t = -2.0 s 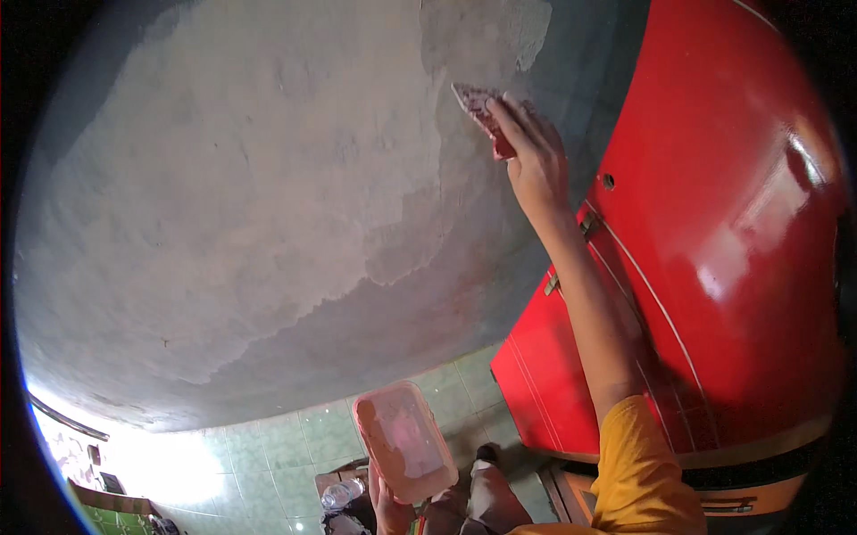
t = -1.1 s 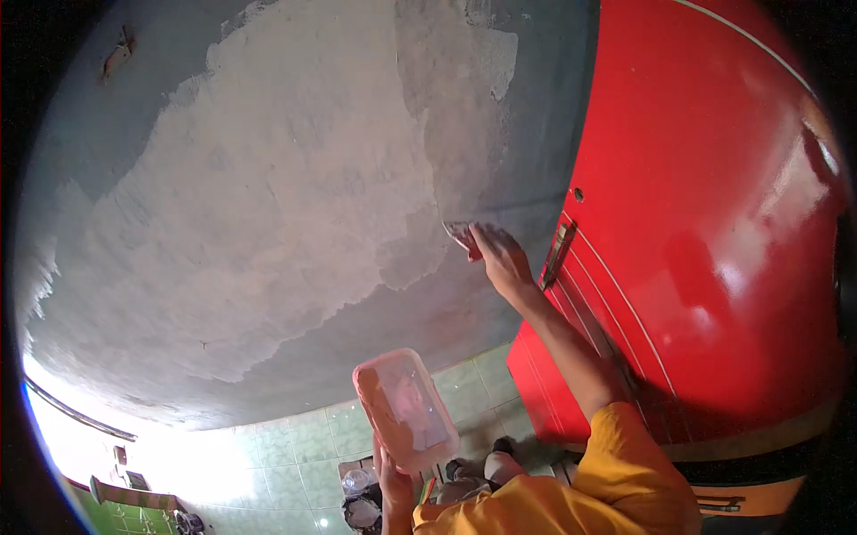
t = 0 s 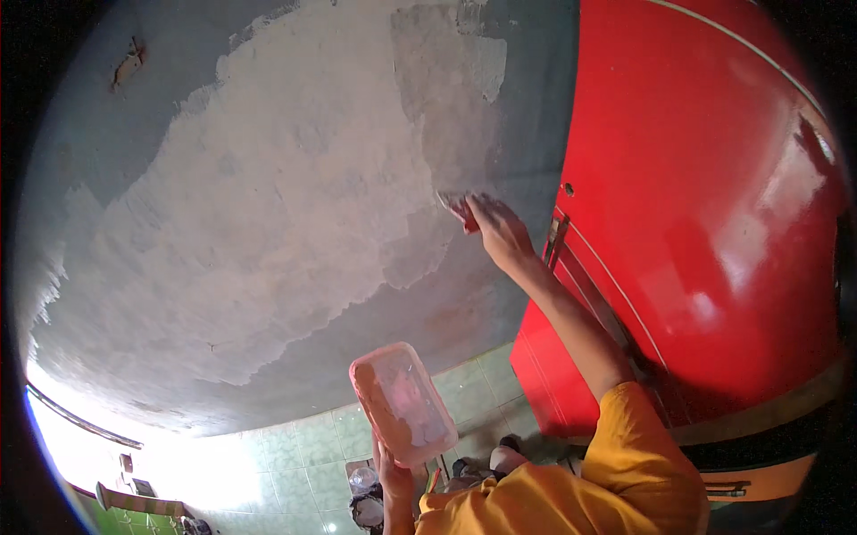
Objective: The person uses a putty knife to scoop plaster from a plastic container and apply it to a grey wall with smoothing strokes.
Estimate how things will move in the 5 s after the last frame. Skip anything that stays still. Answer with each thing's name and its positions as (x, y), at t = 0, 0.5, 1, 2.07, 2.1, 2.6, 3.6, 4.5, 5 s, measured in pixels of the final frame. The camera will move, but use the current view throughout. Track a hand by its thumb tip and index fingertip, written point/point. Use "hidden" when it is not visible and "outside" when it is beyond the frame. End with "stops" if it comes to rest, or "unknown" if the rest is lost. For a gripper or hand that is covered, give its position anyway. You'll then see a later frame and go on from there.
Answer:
red-handled putty knife: (459, 210) (454, 174) (465, 123) (470, 114) (472, 113) (466, 139) (456, 348) (460, 359) (459, 415)
pink plastic plaster container: (403, 404) (403, 399) (403, 390) (406, 389) (406, 389) (401, 394) (373, 417) (389, 433) (393, 420)
left hand: (382, 442)/(380, 413) (381, 438)/(380, 408) (388, 434)/(380, 404) (386, 432)/(383, 399) (386, 433)/(383, 400) (381, 438)/(378, 406) (344, 461)/(355, 425) (365, 464)/(354, 429) (375, 431)/(358, 411)
right hand: (485, 215)/(473, 192) (479, 181)/(465, 158) (488, 130)/(474, 104) (500, 100)/(475, 79) (501, 115)/(476, 95) (494, 145)/(473, 119) (463, 335)/(458, 322) (467, 340)/(466, 321) (452, 405)/(434, 384)

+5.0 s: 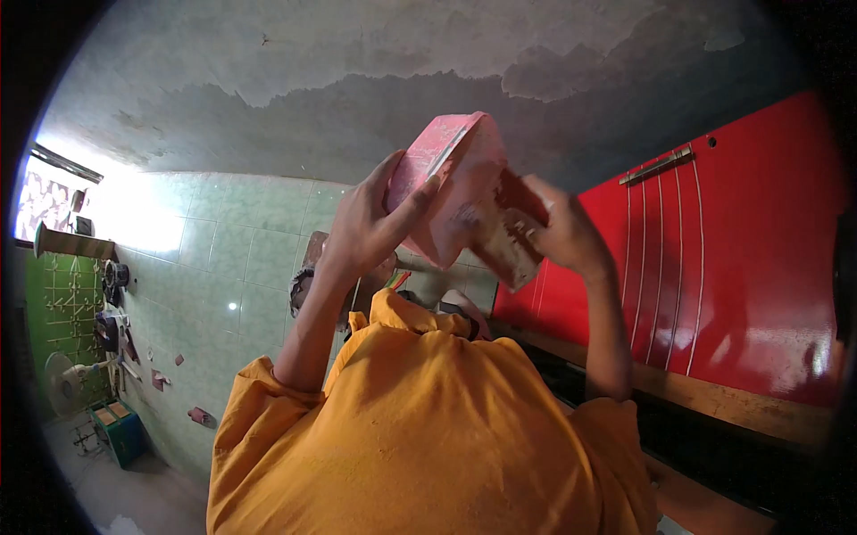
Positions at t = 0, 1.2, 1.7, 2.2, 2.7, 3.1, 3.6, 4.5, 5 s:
red-handled putty knife: (509, 230) (645, 30) (649, 22) outside hidden outside (632, 14) (563, 42) (610, 21)
pink plastic plaster container: (446, 187) (442, 180) (446, 178) (439, 183) stops
left hand: (430, 182)/(401, 160) (396, 168)/(408, 169) (399, 164)/(411, 165) (394, 171)/(401, 167) (392, 175)/(401, 167) (383, 177)/(389, 172) (393, 169)/(400, 166) (399, 177)/(397, 173) (396, 177)/(399, 174)
right hand: (511, 214)/(505, 181) (659, 53)/(667, 22) (674, 47)/(672, 14) (658, 6)/outside unknown

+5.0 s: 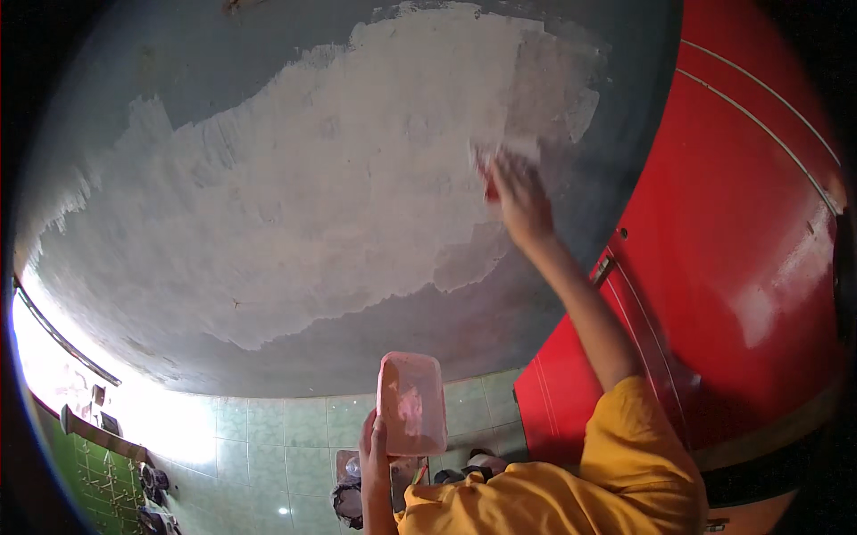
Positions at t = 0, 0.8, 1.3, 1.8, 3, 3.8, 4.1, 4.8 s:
red-handled putty knife: (490, 169) (499, 159) (521, 228) (447, 428) (416, 499) (354, 523) (336, 515) (337, 512)
pink plastic plaster container: (411, 404) (413, 407) (410, 408) (400, 449) (408, 498) (333, 524) (317, 517) (320, 511)
clear plastic water bottle: (354, 467) (354, 467) (354, 467) (354, 467) (354, 467) (328, 486) (332, 492) outside
left hand: (376, 416)/(382, 404) (369, 413)/(380, 400) (366, 431)/(372, 406) (386, 488)/(379, 455) (399, 531)/(397, 497) outside/(325, 529) outside/(308, 520) outside/(314, 507)
right hand: (502, 181)/(495, 155) (521, 173)/(506, 146) (521, 246)/(517, 218) (456, 414)/(453, 407) (416, 508)/(419, 489) (359, 485)/(359, 451) (366, 480)/(370, 456) outside/(349, 533)

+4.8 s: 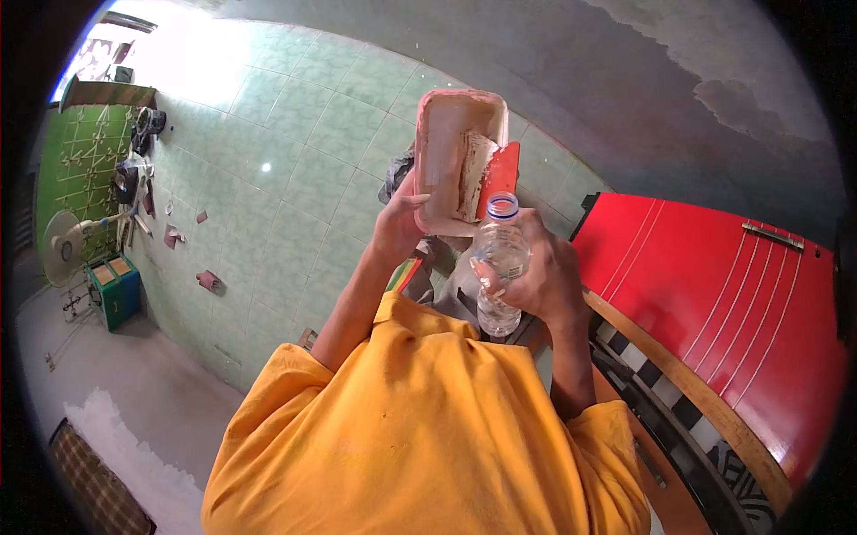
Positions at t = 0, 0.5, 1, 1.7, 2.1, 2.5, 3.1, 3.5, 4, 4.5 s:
red-handled putty knife: (487, 175) (496, 178) (506, 180) (513, 182) (505, 183) (433, 151) (450, 167) (485, 165) (640, 198) (719, 191)
pink plastic plaster container: (459, 162) (469, 166) (478, 170) (486, 172) (481, 170) (404, 144) (419, 156) (455, 149) (625, 190) (678, 199)
clear plastic water bottle: (499, 267) (489, 277) (494, 281) (504, 282) (518, 265) (520, 193) (487, 183) (500, 186) (522, 191) (522, 191)
right hand: (477, 261)/(511, 213) (469, 262)/(509, 212) (474, 262)/(517, 217) (481, 263)/(523, 220) (495, 255)/(529, 212) (502, 195)/(533, 171) (467, 187)/(497, 161) (488, 186)/(516, 156) (637, 209)/(648, 187) (715, 206)/(722, 202)

